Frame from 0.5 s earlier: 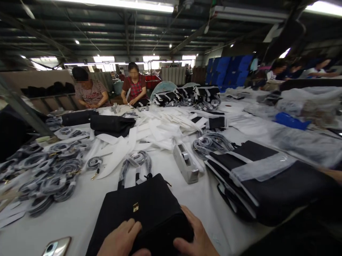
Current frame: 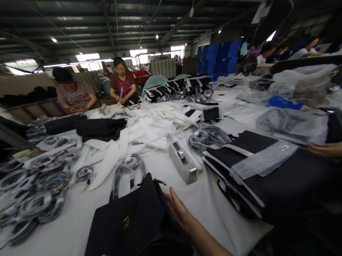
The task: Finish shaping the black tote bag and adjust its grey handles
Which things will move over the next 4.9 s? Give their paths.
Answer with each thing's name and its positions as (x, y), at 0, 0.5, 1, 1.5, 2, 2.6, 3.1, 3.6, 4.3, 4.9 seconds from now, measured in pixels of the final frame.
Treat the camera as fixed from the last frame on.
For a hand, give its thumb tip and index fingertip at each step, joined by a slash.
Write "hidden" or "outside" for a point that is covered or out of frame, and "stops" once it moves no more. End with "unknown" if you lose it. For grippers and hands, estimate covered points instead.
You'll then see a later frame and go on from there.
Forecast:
black tote bag with grey wrapped handles: (134, 228) (143, 226) (149, 220) (147, 215) (148, 216) (150, 214) (155, 214) (155, 212) (153, 210) (153, 214)
right hand: (169, 185)/(159, 191) (158, 177)/(156, 183) (157, 195)/(157, 183) (158, 194)/(159, 183) (145, 170)/(148, 176) (154, 170)/(159, 178) (133, 172)/(136, 174) unknown

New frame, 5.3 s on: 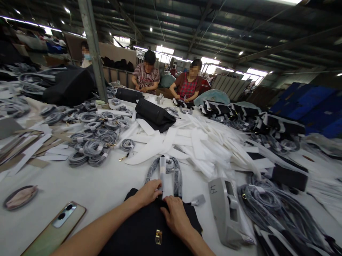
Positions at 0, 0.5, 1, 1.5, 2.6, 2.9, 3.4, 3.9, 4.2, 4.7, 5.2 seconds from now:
black tote bag with grey wrapped handles: (155, 231) (154, 233) (154, 231) (154, 230) (149, 247) (149, 246) (152, 242) (151, 243) outside outside outside
left hand: (160, 189)/(161, 189) (164, 196)/(161, 192) (165, 195)/(162, 191) (159, 197)/(158, 198) (162, 204)/(157, 202) (163, 202)/(157, 202) (161, 202)/(158, 203) (160, 203)/(158, 203) (147, 203)/(152, 198) outside outside
right hand: (164, 207)/(162, 204) (165, 208)/(162, 205) (164, 208)/(162, 205) (164, 208)/(161, 204) (164, 204)/(160, 202) (164, 204)/(161, 202) (167, 183)/(168, 180) (161, 170)/(161, 171) (164, 217)/(161, 213) (175, 237)/(157, 228) (158, 243)/(158, 249)

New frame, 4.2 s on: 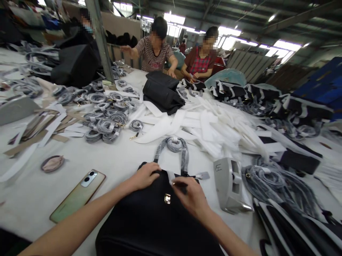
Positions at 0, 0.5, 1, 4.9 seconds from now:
black tote bag with grey wrapped handles: (160, 217) (158, 223) (158, 227) (165, 192)
left hand: (158, 174)/(162, 171) (96, 219)/(103, 216) (106, 219)/(112, 215) unknown
right hand: (174, 185)/(171, 182) (183, 200)/(168, 193) (169, 204)/(168, 208) (185, 163)/(189, 156)

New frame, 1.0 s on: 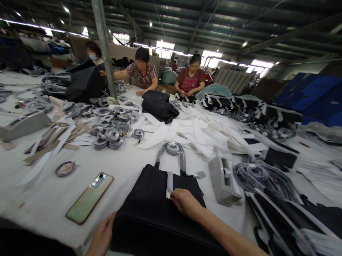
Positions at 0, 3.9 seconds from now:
black tote bag with grey wrapped handles: (163, 215) (167, 189)
right hand: (171, 196)/(171, 201) (183, 162)/(186, 157)

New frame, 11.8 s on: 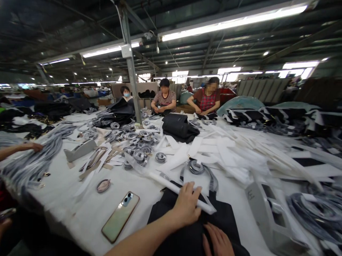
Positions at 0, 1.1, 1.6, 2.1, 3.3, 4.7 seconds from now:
black tote bag with grey wrapped handles: (190, 224) (192, 237) (197, 238) (197, 238) (192, 236) (190, 243)
long white strip in clear plastic sleeve: (174, 187) (181, 206) (195, 217) (197, 220) (198, 219) hidden
left hand: (201, 213)/(201, 200) (190, 216)/(191, 209) (193, 218)/(193, 213) (193, 220)/(192, 213) (191, 223)/(188, 213) (188, 249)/(182, 228)
right hand: (203, 239)/(204, 226) (218, 200)/(218, 206) unknown

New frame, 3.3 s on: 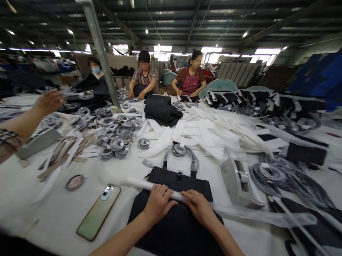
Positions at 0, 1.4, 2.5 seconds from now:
black tote bag with grey wrapped handles: (176, 213) (174, 220) (174, 220)
left hand: (176, 202)/(172, 193) (172, 227)/(167, 208) (177, 213)/(165, 205)
right hand: (185, 198)/(180, 194) (206, 205)/(202, 205) (202, 209)/(200, 193)

